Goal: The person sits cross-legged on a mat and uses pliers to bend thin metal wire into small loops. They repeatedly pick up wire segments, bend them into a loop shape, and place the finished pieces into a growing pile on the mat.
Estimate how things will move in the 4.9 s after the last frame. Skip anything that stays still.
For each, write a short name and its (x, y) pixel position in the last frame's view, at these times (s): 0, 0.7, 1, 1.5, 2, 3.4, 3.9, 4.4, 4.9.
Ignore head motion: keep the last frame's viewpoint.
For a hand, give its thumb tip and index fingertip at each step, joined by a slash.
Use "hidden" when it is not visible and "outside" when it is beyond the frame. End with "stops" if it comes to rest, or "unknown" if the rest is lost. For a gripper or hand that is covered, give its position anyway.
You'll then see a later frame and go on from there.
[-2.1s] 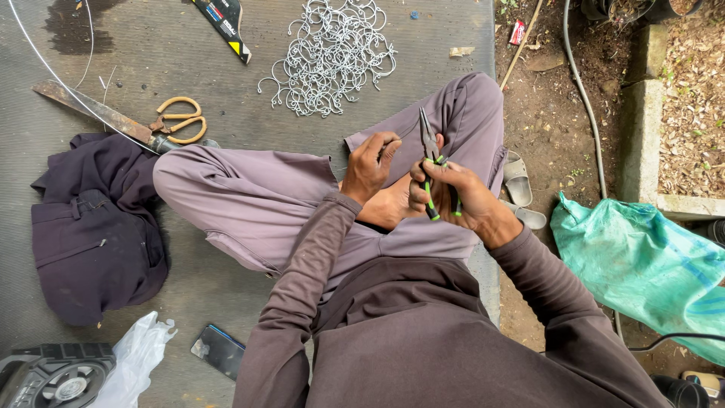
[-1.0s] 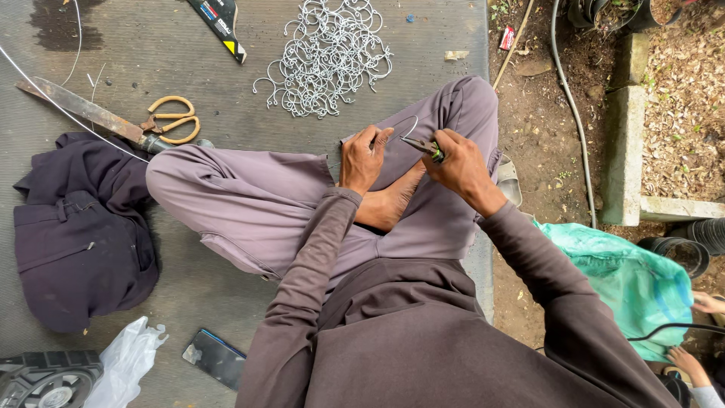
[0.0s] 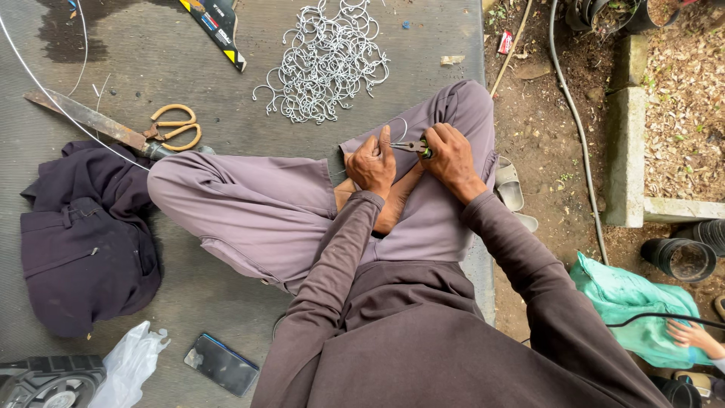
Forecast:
green-handled needle-nose pliers: (417, 147) (415, 139) (395, 153) (391, 151) (391, 142) (384, 159) (381, 145) (380, 159) (376, 168)
thin curved metal wire piece: (401, 129) (392, 116) (377, 113) (379, 114) (375, 109) (343, 137) (344, 142) (342, 142) (349, 118)
left hand: (387, 125)/(378, 157) (375, 128)/(375, 147) (359, 140)/(365, 141) (365, 142)/(369, 142) (359, 136)/(361, 132) (340, 131)/(343, 115) (344, 134)/(346, 116) (346, 139)/(350, 124) (347, 132)/(343, 119)
right hand: (420, 146)/(426, 137) (409, 139)/(420, 132) (389, 163)/(402, 156) (385, 163)/(399, 158) (402, 149)/(401, 130) (394, 189)/(396, 173) (409, 153)/(407, 140) (397, 185)/(400, 163) (389, 203)/(376, 188)

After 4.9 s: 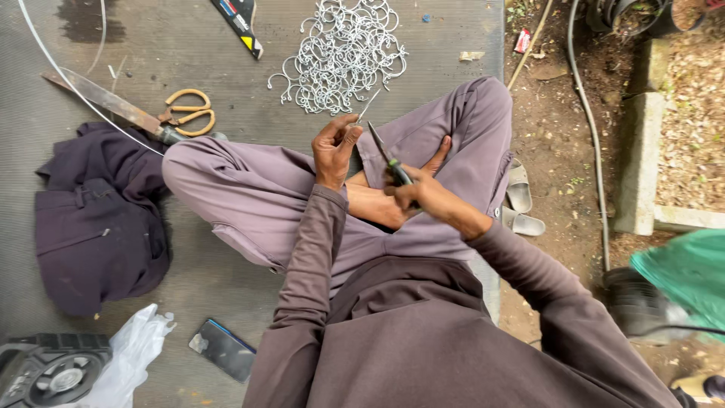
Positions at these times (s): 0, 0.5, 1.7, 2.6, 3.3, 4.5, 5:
green-handled needle-nose pliers: (391, 162) (408, 175) (408, 175) (384, 153) (355, 134) (332, 133) (328, 134)
thin curved metal wire piece: (365, 110) (394, 123) (390, 141) (319, 112) (317, 114) (321, 124) (320, 123)
left hand: (362, 124)/(359, 111) (380, 139)/(379, 135) (394, 154)/(389, 115) (311, 90)/(324, 85) (314, 95)/(325, 88) (310, 104)/(323, 91) (310, 104)/(322, 90)
right hand: (401, 198)/(389, 183) (417, 126)/(403, 108) (411, 129)/(403, 128) (388, 167)/(394, 140) (376, 131)/(371, 114) (353, 130)/(351, 116) (348, 127)/(346, 111)

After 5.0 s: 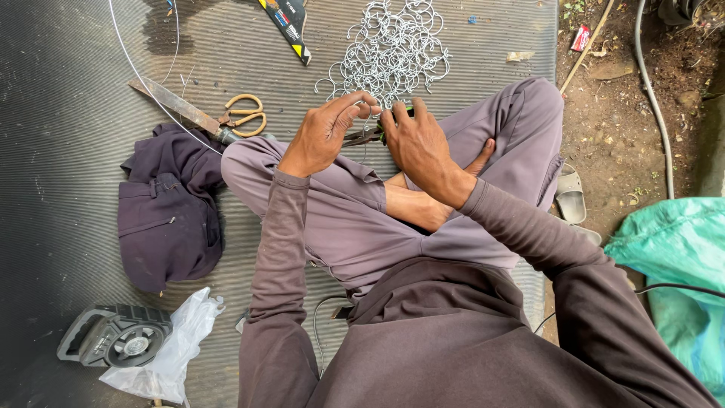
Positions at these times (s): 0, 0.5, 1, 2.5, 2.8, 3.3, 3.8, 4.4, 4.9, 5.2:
green-handled needle-nose pliers: (372, 135) (371, 136) (371, 137) (414, 123) (435, 117) (433, 126) (440, 122) (438, 135) (427, 145) (442, 128)
thin curved metal wire piece: (365, 125) (366, 125) (364, 124) (350, 96) (351, 96) (383, 95) (382, 99) (392, 122) (390, 126) (375, 102)
left hand: (356, 107)/(368, 93) (358, 111)/(369, 97) (359, 111)/(370, 97) (331, 82)/(352, 82) (326, 88)/(341, 79) (363, 94)/(373, 76) (362, 100)/(372, 83) (367, 103)/(389, 101) (366, 106)/(389, 108) (349, 98)/(371, 88)
right hand: (391, 129)/(390, 114) (387, 125)/(390, 116) (390, 128)/(384, 113) (416, 117)/(423, 111) (424, 127)/(428, 119) (432, 134)/(436, 106) (439, 124)/(446, 99) (434, 130)/(440, 111) (426, 139)/(432, 128) (414, 132)/(415, 129)

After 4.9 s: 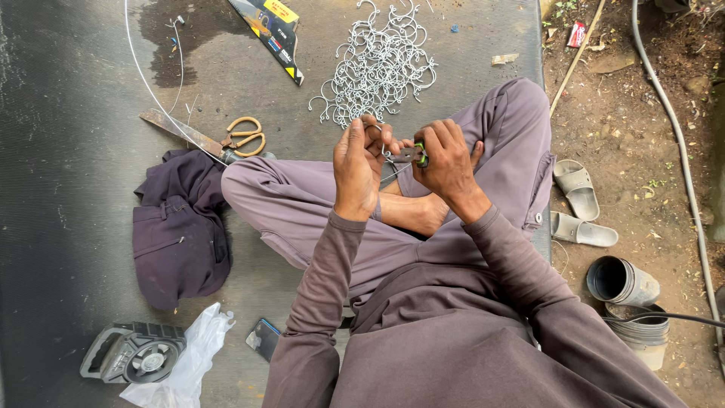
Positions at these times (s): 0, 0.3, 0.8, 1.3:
green-handled needle-nose pliers: (412, 154) (426, 137) (438, 140) (440, 125)
thin curved metal wire piece: (379, 138) (362, 117) (405, 132) (418, 144)
left hand: (353, 121)/(376, 121) (336, 115)/(357, 104) (393, 140)/(396, 116) (388, 132)/(398, 118)
right hand: (416, 147)/(419, 137) (404, 142)/(405, 139) (423, 138)/(421, 152) (444, 131)/(448, 107)

